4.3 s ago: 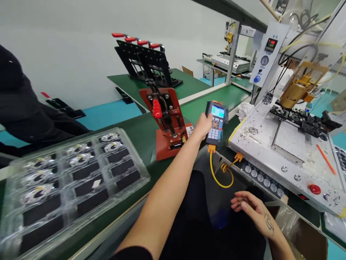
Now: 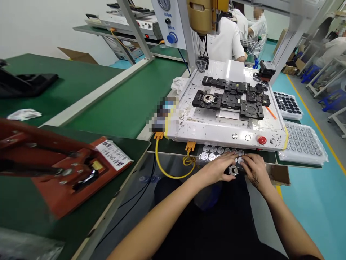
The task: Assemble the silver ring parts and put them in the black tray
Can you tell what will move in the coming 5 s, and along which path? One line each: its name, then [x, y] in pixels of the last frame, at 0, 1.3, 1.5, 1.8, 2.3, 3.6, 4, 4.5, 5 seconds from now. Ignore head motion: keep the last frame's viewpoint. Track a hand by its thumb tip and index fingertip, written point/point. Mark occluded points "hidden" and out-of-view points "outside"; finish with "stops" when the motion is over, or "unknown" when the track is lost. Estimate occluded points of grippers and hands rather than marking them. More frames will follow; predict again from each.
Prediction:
silver ring case: [233, 171] [229, 171] [220, 176] [209, 181] [196, 187] [198, 191] [200, 188] [191, 186] [175, 198]
silver round cover disc: hidden hidden [240, 173] [220, 178] [210, 186] [193, 195] [195, 189] [184, 189] [166, 202]
left hand: [234, 180]/[237, 170] [231, 180]/[230, 164] [227, 185]/[223, 167] [212, 186]/[213, 169] [199, 186]/[208, 171] [204, 189]/[212, 174] [208, 191]/[213, 174] [200, 190]/[198, 169] [195, 193]/[196, 188]
right hand: [244, 163]/[240, 158] [263, 163]/[263, 162] [243, 169]/[240, 166] [227, 172]/[228, 169] [223, 176]/[227, 181] [213, 182]/[218, 187] [212, 182]/[219, 187] [204, 180]/[208, 180] [195, 187]/[201, 183]

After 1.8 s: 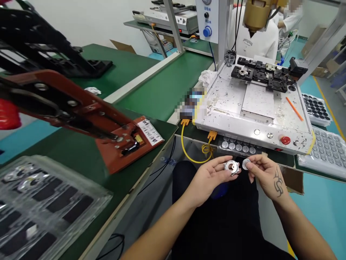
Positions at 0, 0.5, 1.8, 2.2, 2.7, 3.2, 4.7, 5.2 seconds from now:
silver ring case: [232, 167] [222, 168] [224, 173] [225, 170] [220, 165] [211, 171] [129, 154] [127, 142]
silver round cover disc: [246, 164] [235, 170] [221, 174] [222, 169] [215, 166] [202, 173] [47, 187] [103, 149]
red-handled toggle press lever: [6, 114] [6, 114] [6, 114] [6, 114] [6, 114] [6, 114] outside outside
left hand: [233, 172]/[232, 158] [222, 169]/[228, 158] [225, 173]/[232, 162] [228, 176]/[232, 162] [221, 173]/[220, 155] [219, 175]/[218, 170] [10, 111]/[8, 146] [8, 120]/[20, 126]
right hand: [247, 162]/[246, 161] [242, 166]/[245, 171] [233, 169]/[236, 175] [232, 169]/[237, 175] [225, 165]/[227, 167] [218, 170]/[221, 168] [165, 150]/[158, 136] [145, 141]/[141, 134]

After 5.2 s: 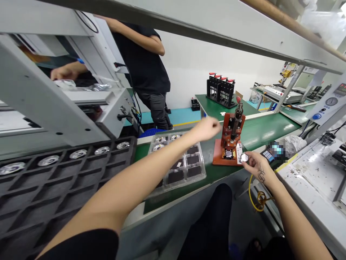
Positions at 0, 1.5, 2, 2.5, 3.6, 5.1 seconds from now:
silver ring case: [244, 157] [229, 156] stops
silver round cover disc: [244, 157] [225, 154] hidden hidden hidden hidden
silver ring case with cover: [229, 154] [202, 153] [212, 171] [227, 189] [197, 203] [117, 158]
red-handled toggle press lever: [238, 100] [246, 94] [238, 133] [240, 129] stops
left hand: [224, 126]/[223, 129] [204, 160]/[206, 152] [211, 178]/[218, 166] [225, 195]/[233, 183] [204, 204]/[203, 192] [135, 154]/[133, 153]
right hand: [243, 160]/[242, 154] [257, 82]/[237, 83] [242, 138]/[230, 138] [238, 183]/[230, 181] [213, 190]/[210, 190] [236, 229]/[235, 219]

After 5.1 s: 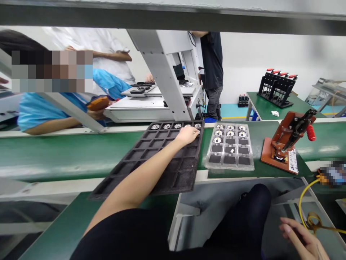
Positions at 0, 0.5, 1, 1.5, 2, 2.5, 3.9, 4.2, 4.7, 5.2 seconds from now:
silver ring case: [217, 139] [262, 164] outside hidden hidden outside outside stops
left hand: [205, 133]/[203, 132] [233, 140]/[230, 139] outside outside outside outside outside outside outside outside
right hand: [282, 231]/[279, 221] [304, 231]/[293, 225] outside unknown

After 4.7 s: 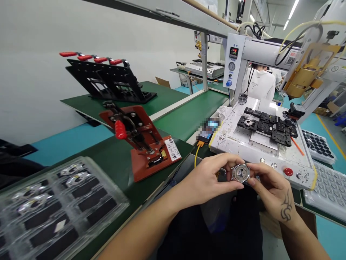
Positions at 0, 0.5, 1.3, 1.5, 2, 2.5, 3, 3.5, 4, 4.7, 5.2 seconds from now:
silver ring case: [241, 173] [241, 175] [241, 176] [241, 176] [241, 178] [236, 184] [250, 192] [250, 191] [251, 185] [239, 186] [237, 188]
silver round cover disc: hidden hidden hidden hidden hidden hidden [257, 183] [261, 186] [267, 191] [253, 193] [242, 191]
left hand: [244, 186]/[243, 165] [247, 192]/[244, 168] [248, 194]/[243, 169] [247, 194]/[243, 169] [241, 188]/[243, 173] [238, 191]/[240, 179] [249, 202]/[254, 193] [251, 199]/[253, 190] [254, 196]/[253, 181] [236, 185]/[241, 178] [236, 187]/[241, 179]
right hand: [249, 179]/[245, 167] [249, 179]/[245, 168] [249, 180]/[246, 168] [249, 181]/[245, 169] [274, 178]/[271, 171] [278, 183]/[276, 182] [260, 187]/[257, 180] [264, 199]/[260, 198] [268, 188]/[268, 188] [256, 188]/[258, 199] [245, 187]/[248, 195]

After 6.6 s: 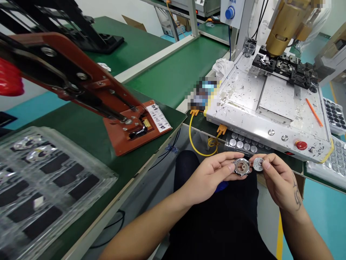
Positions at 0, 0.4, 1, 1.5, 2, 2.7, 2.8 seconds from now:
silver ring case: [242, 167] [241, 165] [241, 166] [240, 163] [230, 156] [220, 161] [220, 162]
silver round cover disc: [258, 165] [246, 168] [242, 167] [240, 162] [230, 155] [220, 160] [220, 160]
left hand: [239, 165]/[245, 156] [241, 164]/[246, 155] [242, 166]/[247, 156] [239, 169]/[244, 157] [231, 163]/[228, 150] [223, 167]/[222, 164] [222, 167]/[222, 166]
right hand: [263, 162]/[261, 168] [251, 165]/[253, 173] [246, 164]/[249, 172] [243, 164]/[248, 168] [233, 157]/[235, 158] [223, 162]/[226, 163] [222, 163]/[226, 163]

